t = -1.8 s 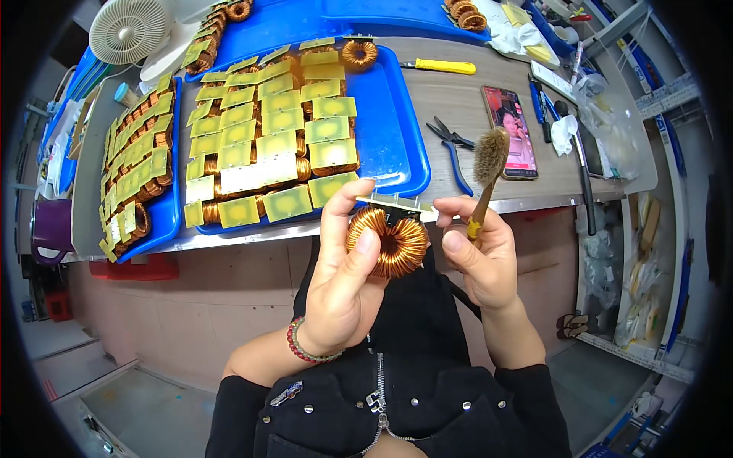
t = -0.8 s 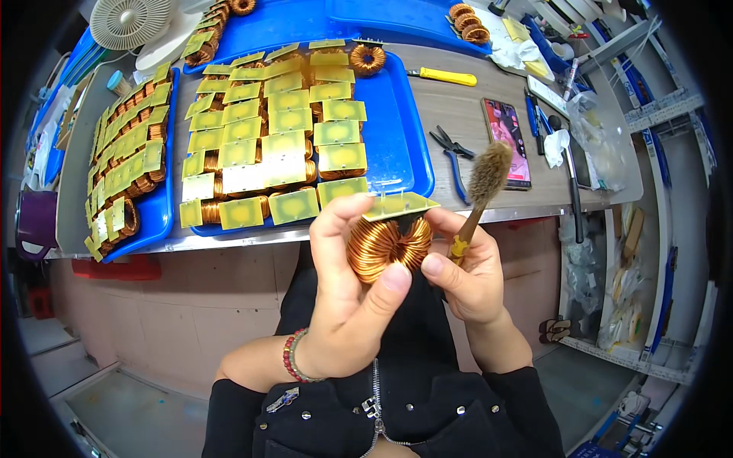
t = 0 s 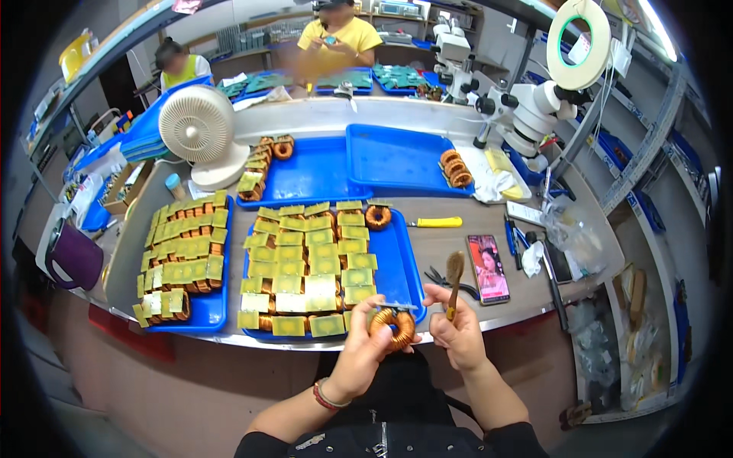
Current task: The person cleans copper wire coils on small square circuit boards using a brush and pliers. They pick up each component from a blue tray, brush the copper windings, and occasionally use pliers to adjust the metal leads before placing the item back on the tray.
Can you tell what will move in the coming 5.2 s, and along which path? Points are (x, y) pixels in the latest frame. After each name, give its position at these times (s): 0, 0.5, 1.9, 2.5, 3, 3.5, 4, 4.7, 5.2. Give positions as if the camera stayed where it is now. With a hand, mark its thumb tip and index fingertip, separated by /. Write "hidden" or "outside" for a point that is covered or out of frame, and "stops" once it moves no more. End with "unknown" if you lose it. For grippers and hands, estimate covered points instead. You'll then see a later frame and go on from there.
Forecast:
yellow-handled bristle brush: (454, 292) (429, 213) (456, 259) (429, 346) (443, 386) (448, 377) (417, 382) (417, 408) (347, 440)
copper coil on square board: (393, 326) (416, 239) (379, 226) stops
copper coil on square board: (179, 303) (179, 303) (223, 338) (372, 379) (396, 391) (397, 389) (383, 383) (367, 374) (370, 369)
left hand: (387, 326)/(385, 298) (342, 347)/(311, 301) (236, 351)/(200, 331) (374, 392)/(331, 349) (396, 387)/(365, 332) (375, 376)/(381, 352) (357, 378)/(385, 354) (346, 385)/(358, 345) (356, 381)/(363, 340)
right hand: (434, 326)/(429, 288) (415, 249)/(420, 227) (458, 276)/(459, 260) (448, 358)/(450, 346) (395, 419)/(405, 368) (397, 420)/(406, 368) (395, 403)/(402, 355) (441, 403)/(432, 396) (368, 440)/(366, 427)

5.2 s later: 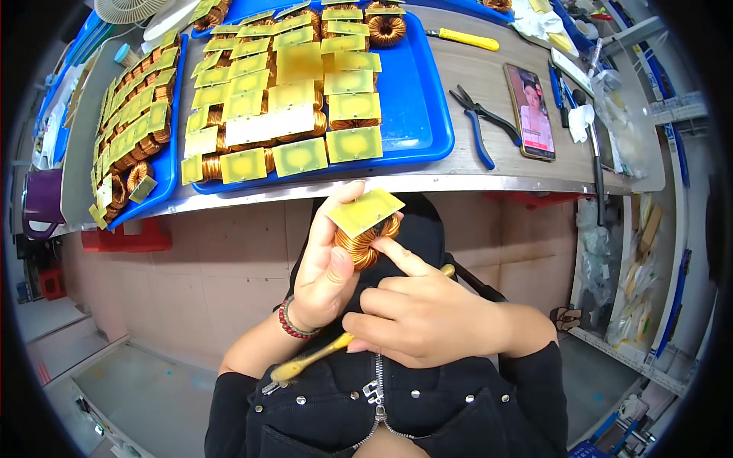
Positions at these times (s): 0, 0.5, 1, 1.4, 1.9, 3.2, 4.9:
yellow-handled bristle brush: (332, 347) (327, 345) (445, 186) (495, 202) outside (384, 260) (459, 253)
copper coil on square board: (366, 231) (361, 226) (367, 225) (382, 239) (345, 277) (293, 287) (349, 279)
left hand: (341, 255)/(357, 180) (320, 235)/(354, 171) (318, 206)/(367, 178) (332, 218)/(386, 194) (325, 301)/(345, 226) (336, 280)/(248, 259) (386, 286)/(307, 237)
right hand: (361, 347)/(360, 326) (357, 345)/(358, 319) (472, 215)/(482, 194) (512, 221)/(520, 205) (512, 15)/outside (421, 275)/(424, 270) (457, 270)/(469, 250)

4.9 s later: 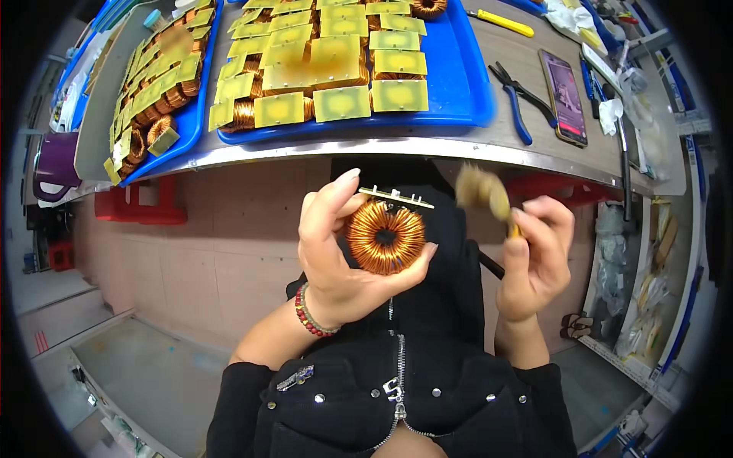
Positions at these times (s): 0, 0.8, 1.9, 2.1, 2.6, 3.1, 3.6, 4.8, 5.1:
yellow-handled bristle brush: (504, 215) (479, 217) (517, 187) (520, 161) (550, 120) (436, 19) (469, 29) (443, 272) (413, 264)
copper coil on square board: (387, 232) (369, 208) (424, 188) (433, 173) (479, 149) (440, 5) hidden (433, 15) (433, 15)
copper coil on square board: (161, 135) (161, 135) (161, 135) (161, 135) (161, 135) (161, 135) (161, 135) (396, 237) (391, 239)
left hand: (424, 248)/(349, 175) (393, 225)/(339, 154) (386, 148)/(445, 137) (389, 135)/(453, 129) (398, 113)/(507, 161) (355, 174)/(359, 147) (185, 148)/(160, 133) (425, 251)/(424, 196) (405, 226)/(404, 191)
right hand: (501, 234)/(514, 213) (488, 234)/(494, 220) (519, 211)/(523, 198) (512, 200)/(520, 173) (501, 172)/(489, 113) (457, 29)/(444, 1) (468, 34)/outside (393, 266)/(419, 202) (434, 267)/(437, 246)

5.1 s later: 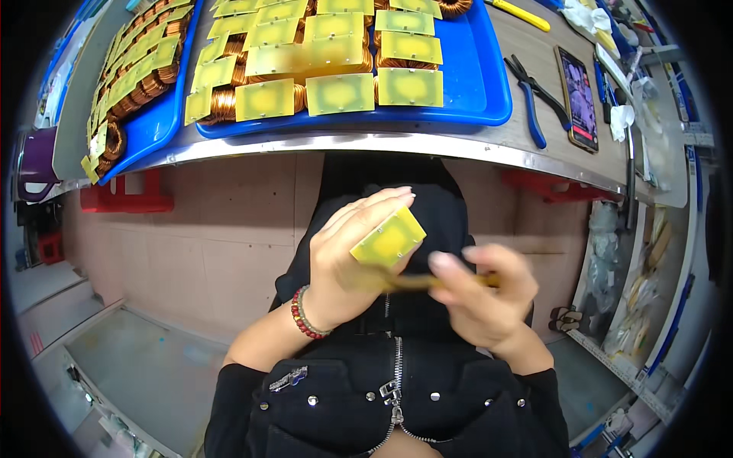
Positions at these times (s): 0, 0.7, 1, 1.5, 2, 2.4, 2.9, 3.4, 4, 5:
yellow-handled bristle brush: (415, 282) (461, 285) (472, 311) (478, 282) (537, 220) (490, 335) (430, 277) (435, 270) (528, 209) (510, 181)
copper coil on square board: (387, 243) (400, 256) (425, 239) (415, 248) (400, 242) (425, 270) (404, 241) (387, 236) (383, 225) (374, 235)
left hand: (405, 235)/(405, 198) (429, 260)/(399, 182) (445, 280)/(413, 191) (383, 264)/(405, 188) (346, 240)/(407, 176) (387, 251)/(417, 194) (354, 209)/(419, 193) (333, 204)/(400, 179) (394, 271)/(364, 165) (396, 250)/(320, 183)
right hand: (436, 284)/(442, 265) (392, 297)/(428, 203) (411, 279)/(456, 228) (413, 288)/(468, 191) (524, 252)/(536, 195) (412, 286)/(451, 257) (451, 275)/(453, 266) (462, 276)/(463, 270) (528, 231)/(540, 213) (522, 219)/(531, 201)

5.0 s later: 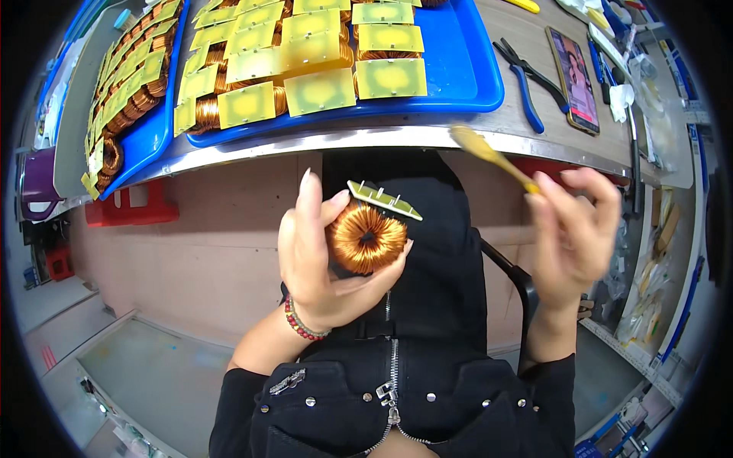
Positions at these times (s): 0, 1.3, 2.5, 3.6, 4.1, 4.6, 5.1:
yellow-handled bristle brush: (510, 169) (476, 229) (450, 129) outside (436, 86) (516, 207) (486, 268)
copper coil on square board: (370, 231) (391, 218) (446, 193) (443, 1) stops
copper coil on square board: (107, 157) (107, 157) (107, 157) (120, 145) (180, 175) (346, 242) (394, 253)
left hand: (395, 246)/(310, 180) (399, 241)/(350, 154) (401, 182)/(394, 121) (134, 145)/(114, 132) (219, 182)/(112, 201) (364, 268)/(246, 183) (381, 263)/(321, 176)
right hand: (524, 210)/(532, 190) (493, 239)/(511, 223) (440, 212)/(433, 170) (458, 20)/outside (448, 96)/(439, 67) (474, 262)/(493, 165) (398, 305)/(414, 208)

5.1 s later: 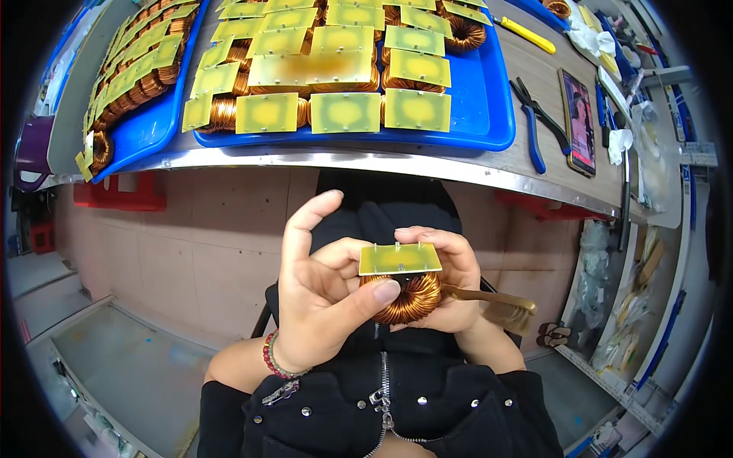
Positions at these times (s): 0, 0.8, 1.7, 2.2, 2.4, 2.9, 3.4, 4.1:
yellow-handled bristle brush: (481, 298) (467, 315) (380, 358) (454, 256) (477, 217) (427, 262) (520, 268) (384, 326)
copper coil on square board: (401, 282) (396, 275) (379, 261) (361, 260) (353, 252) (360, 246) (361, 246) (347, 226)
left hand: (386, 290)/(331, 198) (353, 252)/(388, 203) (404, 294)/(372, 196) (306, 230)/(368, 195) (299, 249)/(355, 195) (293, 224)/(357, 178) (302, 232)/(360, 190) (312, 219)/(339, 173)
right hand: (394, 327)/(419, 238) (388, 313)/(423, 229) (384, 294)/(396, 271) (480, 252)/(481, 249) (506, 240)/(510, 221) (466, 269)/(467, 256) (502, 281)/(525, 247) (406, 338)/(437, 306)

